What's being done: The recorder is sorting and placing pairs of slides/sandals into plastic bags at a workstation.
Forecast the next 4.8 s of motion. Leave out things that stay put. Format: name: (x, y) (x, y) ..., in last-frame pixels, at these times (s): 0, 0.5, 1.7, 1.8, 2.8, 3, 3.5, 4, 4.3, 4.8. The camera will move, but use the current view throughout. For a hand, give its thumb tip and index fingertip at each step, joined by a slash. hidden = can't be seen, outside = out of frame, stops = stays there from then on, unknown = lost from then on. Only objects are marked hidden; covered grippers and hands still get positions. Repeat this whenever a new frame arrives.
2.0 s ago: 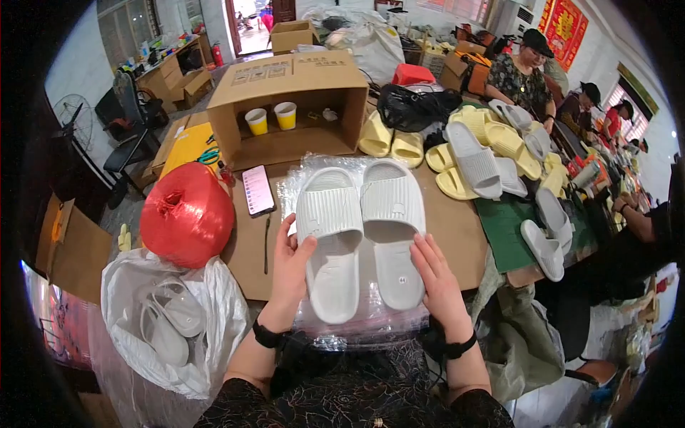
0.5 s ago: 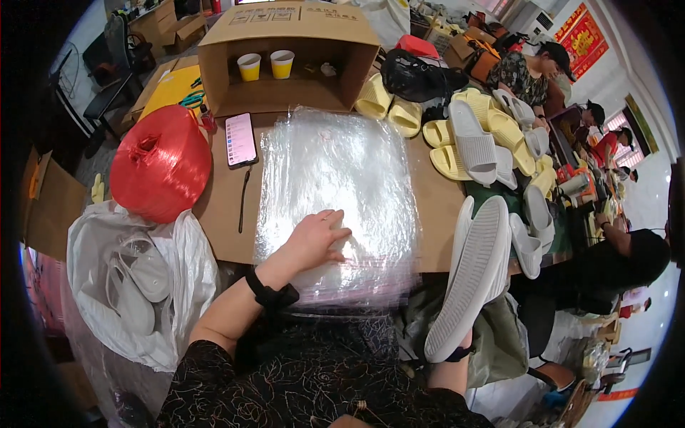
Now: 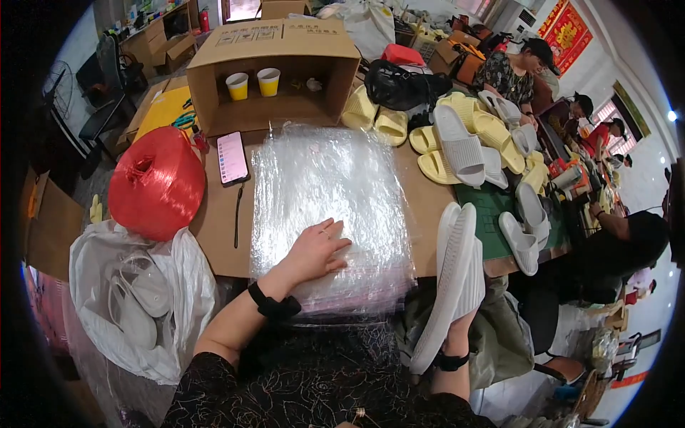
pair of light gray slides: (452, 280) (389, 285) (369, 218) (364, 216) (376, 207) (362, 204) (347, 204) (342, 189) (356, 197) (462, 293)
clear plastic bag: (330, 209) (329, 206) (352, 212) (350, 211) (349, 208) (359, 207) (343, 205) (345, 196) (360, 207) (461, 299)
left hand: (346, 265)/(348, 242) (337, 214)/(345, 215) (379, 287)/(396, 267) (380, 291)/(397, 271) (295, 233)/(288, 202) (294, 232)/(289, 202) (292, 233)/(287, 203) (291, 228)/(286, 200) (291, 223)/(284, 197) (274, 225)/(267, 198)
right hand: (473, 281)/(464, 262) (397, 298)/(398, 276) (371, 236)/(379, 226) (368, 229)/(377, 220) (392, 271)/(384, 266) (367, 199)/(376, 200) (329, 202)/(346, 204) (340, 188)/(345, 193) (361, 192)/(363, 197) (464, 299)/(461, 289)

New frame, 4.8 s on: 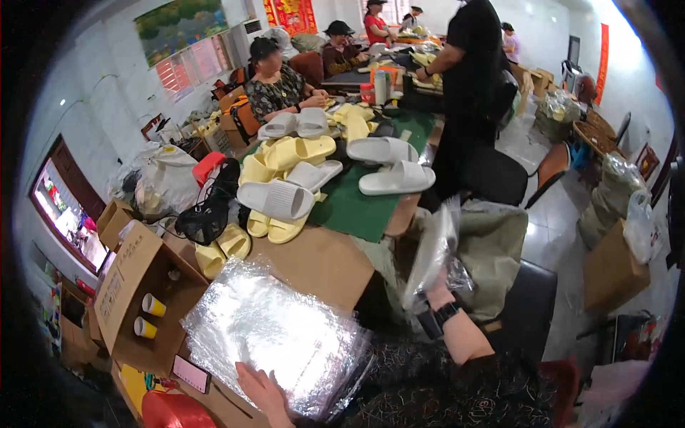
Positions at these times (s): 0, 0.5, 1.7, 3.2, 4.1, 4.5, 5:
pair of light gray slides: (291, 190) (291, 190) (279, 249) (289, 296) (288, 309) (294, 303) (315, 315)
left hand: (266, 369)/(244, 359) (278, 362)/(255, 351) (286, 362)/(260, 353) (285, 360)/(257, 351) (287, 360)/(257, 351) (286, 360)/(258, 349) (289, 361)/(266, 347)
right hand: (443, 253)/(433, 250) (434, 234)/(434, 226) (335, 218)/(341, 219) (270, 256)/(273, 251) (289, 320)/(298, 298) (283, 306)/(292, 296) (315, 312)/(322, 302)

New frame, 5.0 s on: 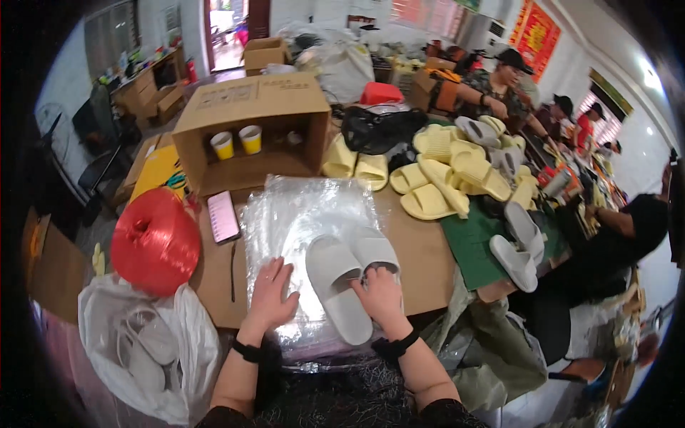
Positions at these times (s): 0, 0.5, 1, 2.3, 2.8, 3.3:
pair of light gray slides: (355, 281) (429, 284) (428, 308) (359, 284) (361, 278) (364, 286)
left hand: (294, 294)/(287, 265) (318, 318)/(314, 284) (331, 297)/(329, 278) (319, 302)/(316, 281) (323, 298)/(316, 276) (326, 309)/(320, 288)
right hand: (357, 280)/(369, 277) (437, 285)/(436, 282) (436, 314)/(437, 304) (359, 285)/(366, 280) (361, 279)/(368, 276) (364, 289)/(372, 287)

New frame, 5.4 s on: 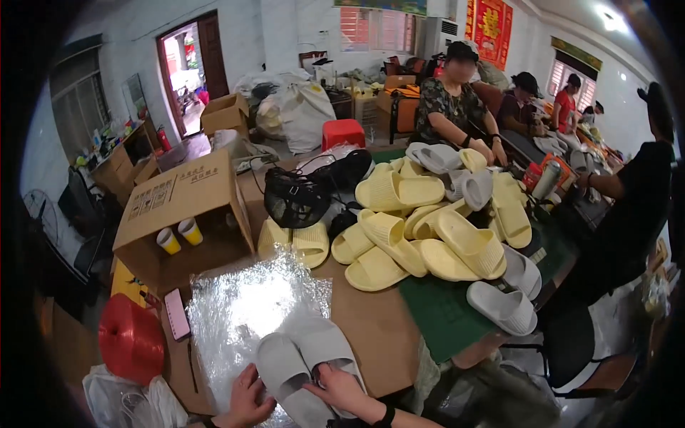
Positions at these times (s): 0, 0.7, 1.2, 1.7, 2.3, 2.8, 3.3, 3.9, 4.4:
pair of light gray slides: (310, 369) (318, 371) (303, 360) (316, 369) (325, 365) (316, 363) stops
left hand: (274, 402)/(266, 376) (288, 393)/(278, 370) (287, 388)/(277, 364) (289, 393)/(279, 372) (284, 395)/(274, 374) (280, 401)/(273, 370) stops
right hand: (306, 388)/(320, 373) (321, 383)/(335, 374) unknown

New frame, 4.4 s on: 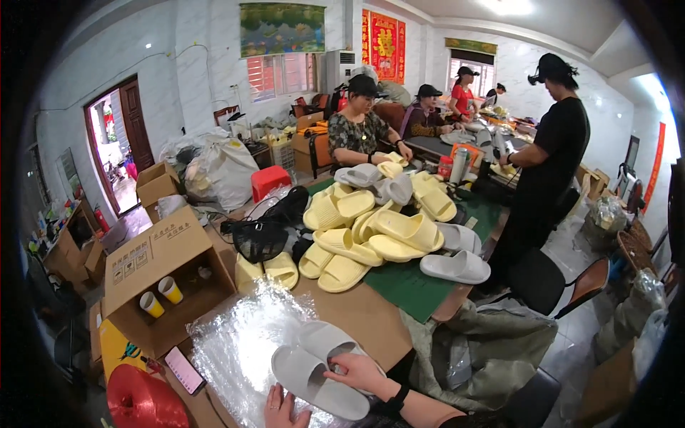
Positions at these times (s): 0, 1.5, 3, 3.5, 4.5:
right hand: (325, 375)/(331, 362) (346, 313)/(369, 264) (325, 374)/(335, 364) (324, 373)/(336, 364) outside

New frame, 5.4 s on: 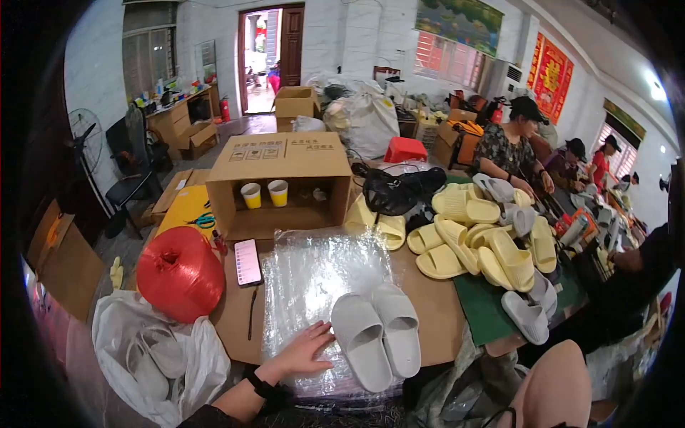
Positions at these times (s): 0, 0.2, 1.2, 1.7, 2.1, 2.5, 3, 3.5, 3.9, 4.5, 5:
pair of light gray slides: (376, 335) (376, 335) (376, 329) (411, 336) (439, 345) (432, 360) (390, 372) (447, 354) (415, 371) (368, 350) (356, 300)
clear plastic bag: (326, 300) (326, 300) (326, 300) (332, 306) (334, 305) (336, 305) (337, 303) (339, 305) (337, 305) (343, 310) (350, 302)
left hand: (333, 366)/(335, 335) (334, 367)/(335, 337) (329, 368)/(330, 338) (335, 365)/(334, 340) (348, 362)/(348, 330) (338, 352)/(342, 336) (340, 328)/(346, 321) (350, 352)/(351, 339) (346, 336)/(346, 334) (361, 357)/(367, 352) (347, 368)/(354, 357)
right hand: outside outside (373, 338)/(385, 333) (415, 347)/(421, 344) (442, 358)/(449, 357) (437, 374)/(447, 375) (405, 391)/(419, 388) (452, 367)/(459, 370) (429, 386)/(439, 386) (373, 357)/(381, 355) (356, 316)/(364, 299)

